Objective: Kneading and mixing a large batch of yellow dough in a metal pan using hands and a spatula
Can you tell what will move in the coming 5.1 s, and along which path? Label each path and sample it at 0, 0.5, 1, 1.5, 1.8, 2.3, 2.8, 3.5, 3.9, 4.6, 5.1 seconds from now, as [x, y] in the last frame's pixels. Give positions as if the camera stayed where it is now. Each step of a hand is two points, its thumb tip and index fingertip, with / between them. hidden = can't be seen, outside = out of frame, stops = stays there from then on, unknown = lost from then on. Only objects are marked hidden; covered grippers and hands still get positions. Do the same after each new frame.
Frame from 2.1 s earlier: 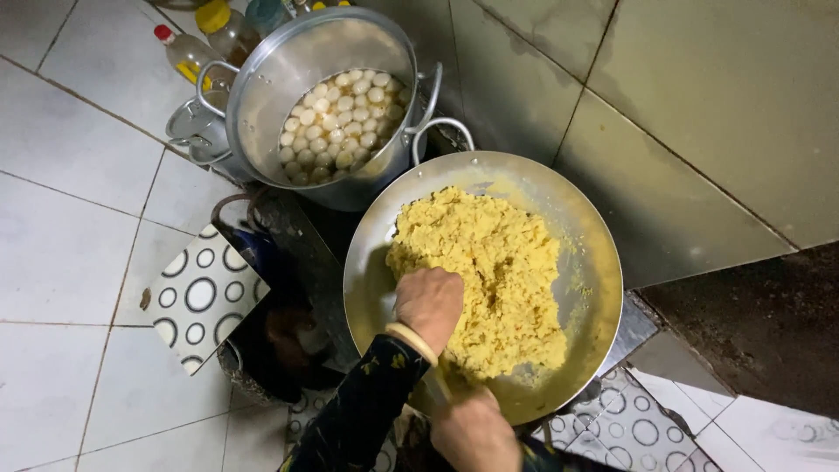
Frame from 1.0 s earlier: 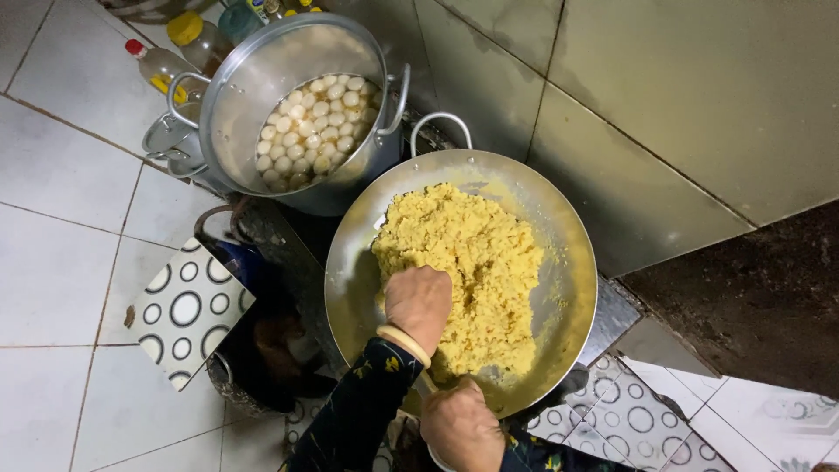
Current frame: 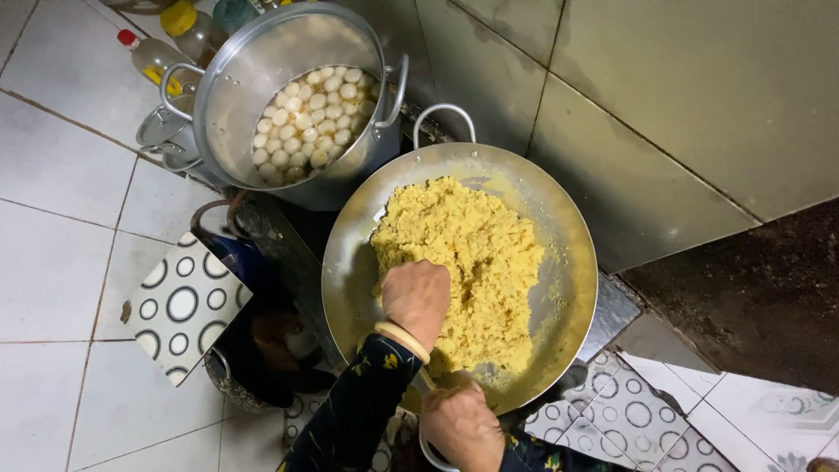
yellow dough: [461, 270] [461, 270] [461, 270] [461, 270] [461, 270] [461, 270] [461, 270] [461, 270] [461, 270] [452, 280] [452, 284]
metal spatula: [423, 382] [423, 381] [423, 383] [423, 385] [423, 385] [424, 383] [423, 385] [427, 380] [463, 377] [581, 307] [517, 300]
dark-handled spatula: hidden hidden hidden hidden hidden hidden hidden hidden [394, 308] [366, 362] [416, 355]
left hand: [430, 287]/[419, 307] [432, 286]/[422, 307] [431, 286]/[419, 304] [431, 283]/[420, 307] [432, 283]/[424, 305] [434, 284]/[423, 305] [437, 283]/[425, 303] [427, 289]/[414, 305] [391, 322]/[390, 334] [348, 385]/[344, 389] [408, 367]/[404, 381]
right hand: [442, 401]/[447, 424] [448, 405]/[444, 422] [442, 403]/[447, 415] [442, 405]/[445, 414] [447, 403]/[448, 412] [448, 404]/[447, 417] [447, 405]/[446, 406] [442, 394]/[456, 404] [521, 414]/[545, 434] [648, 324]/[662, 345] [564, 323]/[559, 318]

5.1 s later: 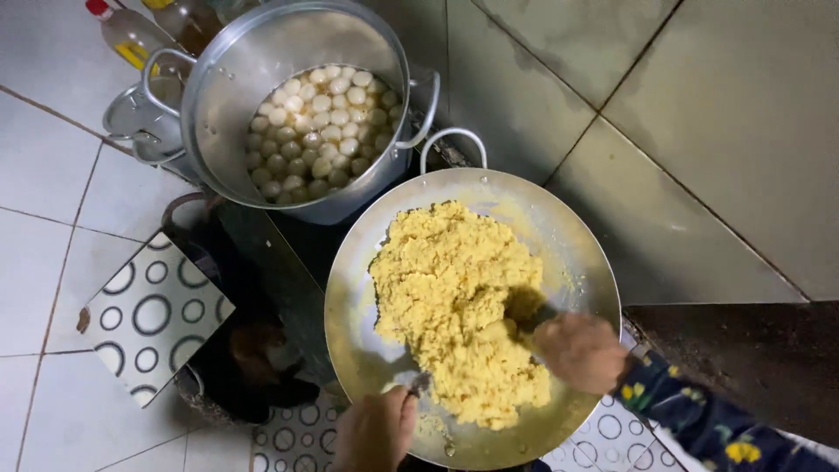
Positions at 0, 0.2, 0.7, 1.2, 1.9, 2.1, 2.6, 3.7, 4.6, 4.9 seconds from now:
yellow dough: [456, 309] [457, 308] [455, 307] [455, 309] [462, 294] [457, 301] [461, 302] [468, 297] stops
metal spatula: [527, 334] [516, 348] [547, 308] [518, 393] [523, 318] [522, 320] [564, 353] [426, 402] [434, 426] [487, 421]
dark-handled spatula: [417, 384] [422, 383] [389, 337] [396, 402] [433, 330] [407, 387] [475, 365] hidden hidden hidden
left hand: [409, 398]/[404, 411] [416, 402]/[404, 419] [377, 360]/[371, 371] [390, 422]/[380, 430] [430, 350]/[421, 371] [406, 406]/[388, 419] [460, 379]/[451, 392] [404, 312]/[406, 326] [412, 309]/[418, 334] [411, 308]/[417, 336]
right hand: [576, 363]/[570, 356] [538, 369]/[546, 388] [579, 330]/[599, 340] [538, 400]/[551, 426] [547, 362]/[553, 348] [558, 358]/[571, 379] [626, 413]/[636, 432] [462, 430]/[483, 435] outside [538, 468]/[542, 460]

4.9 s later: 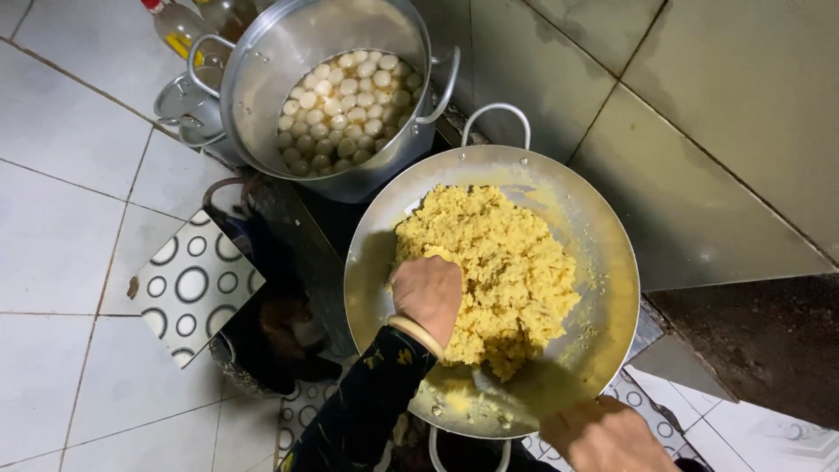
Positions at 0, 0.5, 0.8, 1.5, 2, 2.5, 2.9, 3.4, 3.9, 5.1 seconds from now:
metal spatula: [503, 396] [478, 379] [505, 377] [603, 331] [547, 359] [526, 369] [530, 373] [529, 366] [519, 363] [578, 367]
right hand: [554, 443]/[558, 436] outside/[474, 461] [503, 431]/[516, 433] [684, 270]/[658, 278] [622, 275]/[603, 307] [589, 297]/[574, 328] [611, 313]/[609, 303] [609, 324]/[588, 342] [593, 332]/[566, 354] [650, 356]/[616, 377]

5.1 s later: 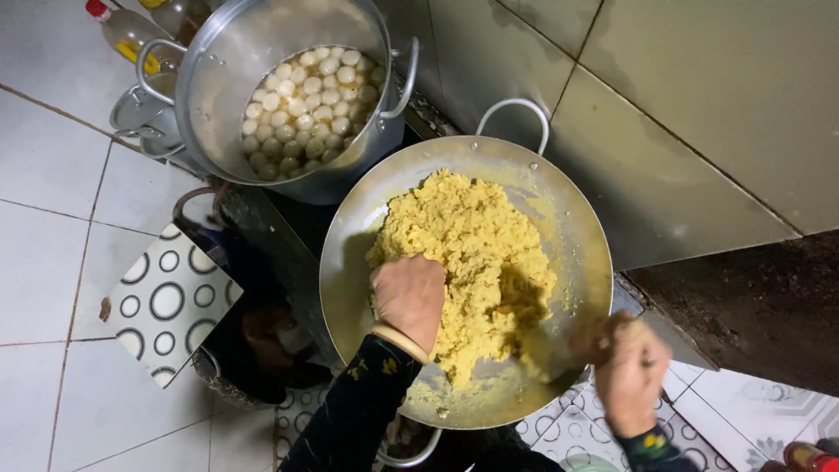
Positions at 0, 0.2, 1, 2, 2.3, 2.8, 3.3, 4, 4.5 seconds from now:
metal spatula: [557, 351] [582, 327] [527, 348] [550, 343] [553, 344] [547, 345] [540, 342] [529, 342] [528, 341]
right hand: [626, 335]/[595, 358] [674, 304]/[643, 330] [599, 300]/[574, 326] [602, 301]/[591, 336] [612, 299]/[592, 331] [599, 306]/[591, 339] [584, 302]/[576, 336] [571, 310]/[566, 342] [570, 312]/[563, 344]

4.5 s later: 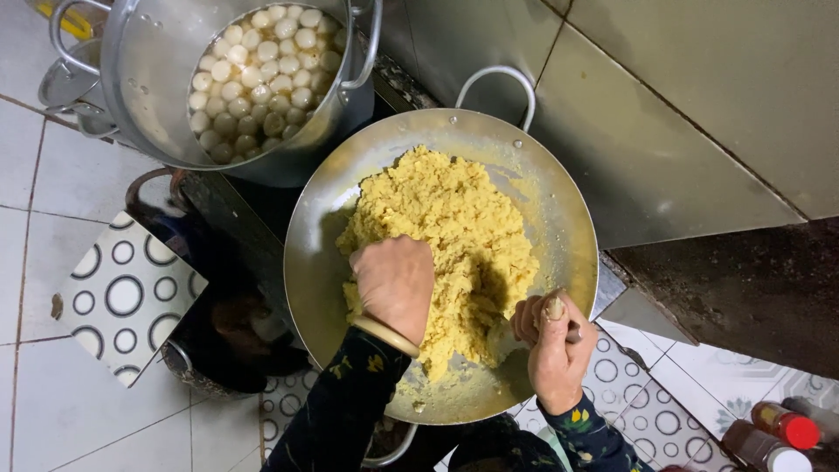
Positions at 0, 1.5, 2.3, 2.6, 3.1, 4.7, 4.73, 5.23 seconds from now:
yellow dough: [443, 252] [443, 252] [443, 252] [443, 252] [443, 252] [435, 262] [436, 261] [427, 259]
metal spatula: [509, 336] [501, 332] [500, 329] [500, 330] [502, 328] [553, 338] [567, 327] [476, 260]
dark-handled spatula: hidden hidden hidden hidden hidden [351, 328] [344, 334] [379, 275]
left hand: [408, 260]/[390, 291] [410, 258]/[391, 288] [419, 255]/[396, 286] [425, 254]/[398, 285] [423, 257]/[406, 289] [338, 364]/[330, 364] [329, 366]/[321, 354] [380, 304]/[375, 317]
right hand: [554, 305]/[546, 337] [538, 302]/[541, 336] [539, 301]/[541, 336] [539, 302]/[537, 334] [540, 301]/[537, 334] [634, 407]/[634, 417] [665, 410]/[644, 382] [496, 267]/[499, 276]

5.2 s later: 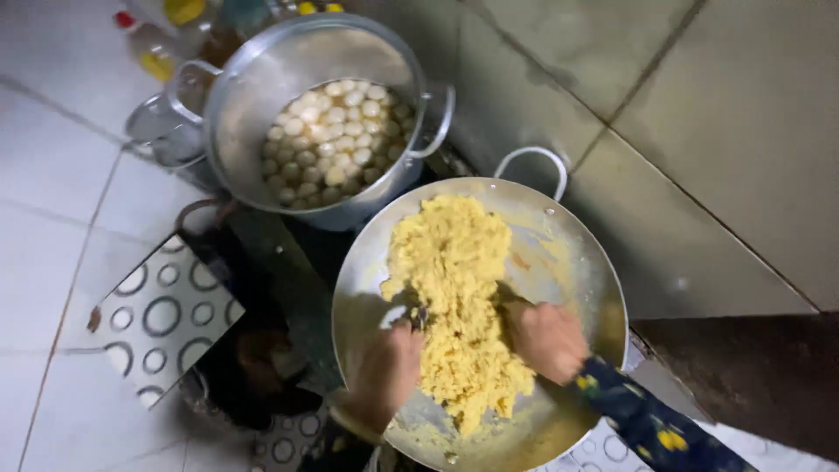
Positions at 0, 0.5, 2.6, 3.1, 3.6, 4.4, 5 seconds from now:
yellow dough: [458, 308] [466, 327] [479, 342] [460, 326] [474, 320] [474, 321] [461, 307]
metal spatula: [506, 315] [576, 311] [592, 353] [535, 370] [581, 338] [561, 308] [517, 318]
dark-handled spatula: [416, 319] [372, 347] hidden [413, 378] [404, 333] [407, 324] [440, 348]
left hand: [414, 347]/[409, 359] [360, 365]/[360, 365] unknown
right hand: [526, 323]/[527, 332] [614, 338]/[621, 344] [641, 384]/[640, 373] [545, 379]/[550, 400] [615, 367]/[625, 359] [580, 321]/[591, 332] [548, 341]/[564, 349]

